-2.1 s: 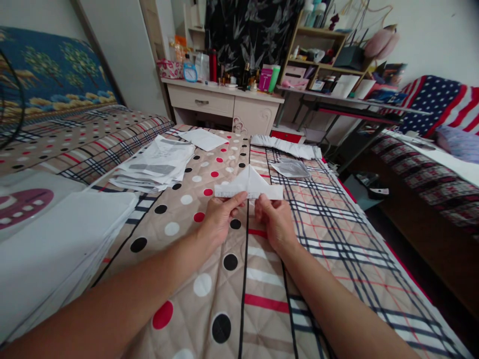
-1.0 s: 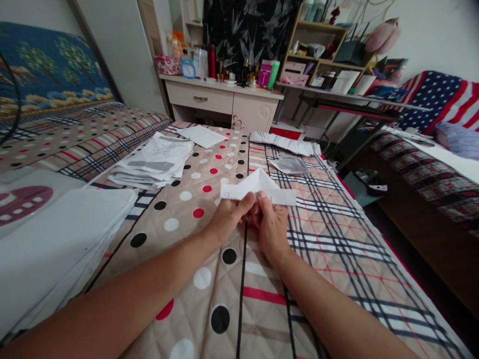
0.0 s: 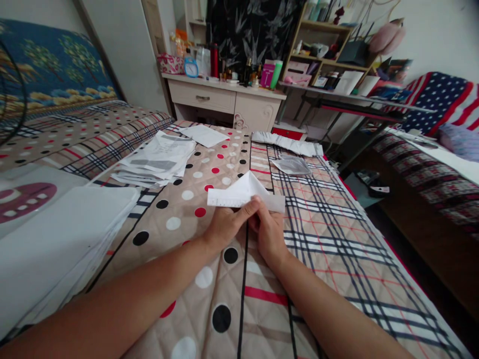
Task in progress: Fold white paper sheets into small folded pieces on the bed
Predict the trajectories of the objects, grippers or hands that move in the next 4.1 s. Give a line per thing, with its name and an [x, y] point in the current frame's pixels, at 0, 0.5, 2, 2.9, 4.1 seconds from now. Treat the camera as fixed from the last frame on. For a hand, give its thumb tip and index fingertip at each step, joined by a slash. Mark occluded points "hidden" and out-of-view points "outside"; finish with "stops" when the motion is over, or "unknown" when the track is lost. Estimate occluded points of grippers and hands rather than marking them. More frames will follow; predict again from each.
folded white paper: [247, 189] [262, 187] [257, 205] [248, 205] [258, 213]
left hand: [257, 198]/[249, 207] [226, 177]/[220, 200] [252, 195]/[246, 210] [249, 202]/[250, 197] [252, 226]/[251, 214]
right hand: [255, 196]/[254, 219] [272, 192]/[269, 211] [271, 188]/[266, 204] [262, 191]/[259, 211] [264, 204]/[269, 209]

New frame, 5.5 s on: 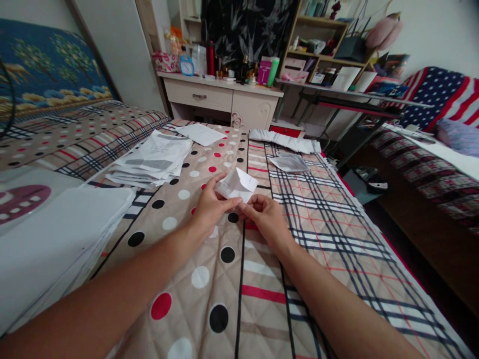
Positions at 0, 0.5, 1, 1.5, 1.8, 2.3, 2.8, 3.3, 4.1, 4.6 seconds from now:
folded white paper: [237, 185] [239, 192] [242, 200] [246, 205] [245, 206] [241, 210] stops
left hand: [244, 199]/[227, 175] [245, 203]/[231, 181] [249, 212]/[244, 196] [244, 190]/[242, 208] [245, 193]/[243, 208] [247, 191]/[241, 207] [244, 199]/[234, 212] [243, 201]/[235, 208] [243, 197]/[242, 206] [242, 205]/[240, 201]
right hand: [239, 202]/[246, 207] [245, 197]/[253, 198] [248, 203]/[251, 189] [258, 194]/[252, 195] [257, 196]/[257, 192] [251, 200]/[253, 198] [249, 202]/[252, 206] [247, 200]/[246, 204] [243, 202]/[246, 200] [245, 200]/[248, 210]

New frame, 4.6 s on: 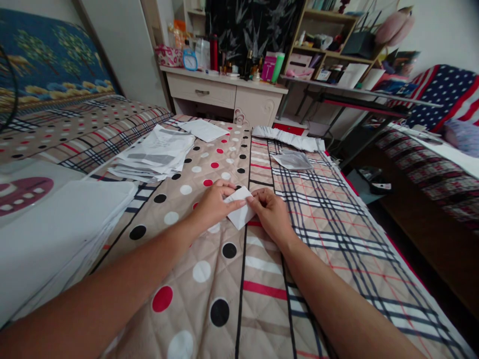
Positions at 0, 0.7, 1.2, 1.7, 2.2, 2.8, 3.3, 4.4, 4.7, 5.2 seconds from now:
folded white paper: [240, 207] [249, 193] [248, 200] [246, 197] [245, 199] [251, 200] [252, 207] [242, 212] stops
left hand: [245, 201]/[242, 197] [243, 197]/[248, 201] [249, 205]/[251, 206] [238, 199]/[247, 204] [244, 204]/[250, 210] [246, 203]/[251, 209] [253, 204]/[251, 206] [233, 215]/[230, 209] [231, 211]/[230, 208] [226, 208]/[226, 208]
right hand: [248, 196]/[250, 206] [259, 194]/[261, 193] [256, 203]/[259, 202] [255, 203]/[251, 202] [248, 205]/[243, 206] [253, 198]/[258, 187] [256, 193]/[259, 205] [248, 214]/[248, 207] [249, 215]/[250, 210] [249, 215]/[253, 212]

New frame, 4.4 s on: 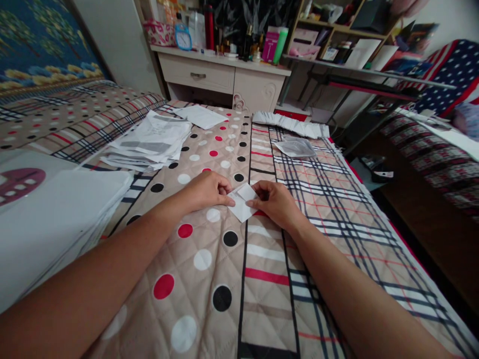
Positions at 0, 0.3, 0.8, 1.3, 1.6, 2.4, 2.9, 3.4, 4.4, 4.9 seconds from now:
left hand: [234, 204]/[230, 199] [231, 201]/[230, 197] [226, 197]/[226, 198] [239, 198]/[241, 196] [233, 199]/[239, 204] [236, 203]/[243, 204] [234, 203]/[242, 214] [231, 205]/[242, 216] [245, 215]/[250, 206] [245, 215]/[250, 211]
right hand: [249, 203]/[249, 196] [250, 204]/[251, 199] [250, 204]/[254, 201] [252, 203]/[252, 199] [257, 204]/[252, 206] [262, 207]/[249, 206] [249, 211]/[246, 215] [248, 212]/[246, 217] [263, 206]/[255, 206] [265, 206]/[259, 207]

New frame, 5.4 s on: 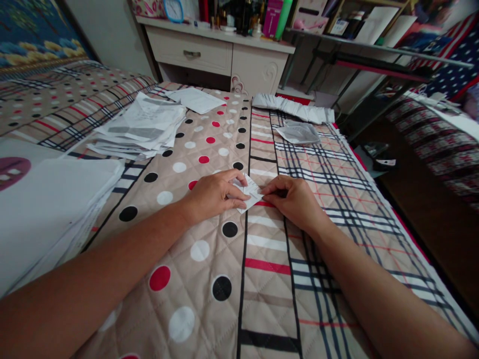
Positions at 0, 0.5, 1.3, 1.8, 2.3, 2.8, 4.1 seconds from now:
folded white paper: [250, 192] [249, 193] [247, 191] [243, 189] [245, 185] [241, 175] [250, 184]
left hand: [245, 205]/[249, 200] [245, 205]/[250, 199] [246, 204]/[249, 199] [231, 191]/[223, 186] [235, 179]/[227, 185] [232, 157]/[228, 179] [241, 186]/[238, 187]
right hand: [265, 196]/[262, 195] [267, 197]/[261, 193] [258, 190]/[264, 191] [255, 193]/[263, 192] [257, 188]/[265, 193] [258, 181]/[268, 174] [253, 184]/[258, 184]

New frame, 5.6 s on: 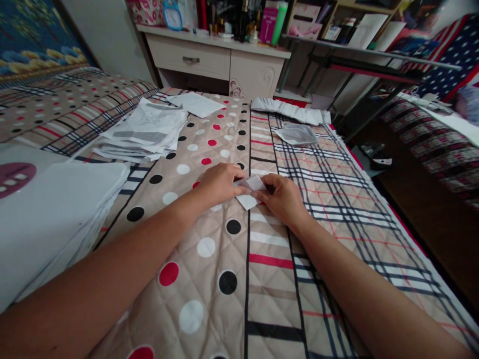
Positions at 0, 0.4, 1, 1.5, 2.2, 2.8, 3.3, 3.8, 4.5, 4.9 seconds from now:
folded white paper: [250, 191] [247, 195] [245, 199] [245, 199] [245, 196] [248, 196] [245, 185] [248, 185] [243, 187] [240, 182]
left hand: [249, 191]/[244, 187] [237, 186]/[242, 187] [234, 191]/[241, 194] [233, 192]/[238, 196] [250, 203]/[238, 198] [250, 206]/[245, 185] [251, 194]/[241, 183] [252, 184]/[246, 185] [258, 193]/[245, 188] [245, 181]/[236, 181]
right hand: [254, 192]/[258, 193] [262, 192]/[255, 195] [257, 199]/[252, 201] [256, 201]/[251, 202] [254, 201]/[251, 202] [263, 188]/[256, 184] [248, 190]/[254, 191] [253, 189]/[257, 193] [248, 190]/[254, 197] [251, 187]/[251, 187]

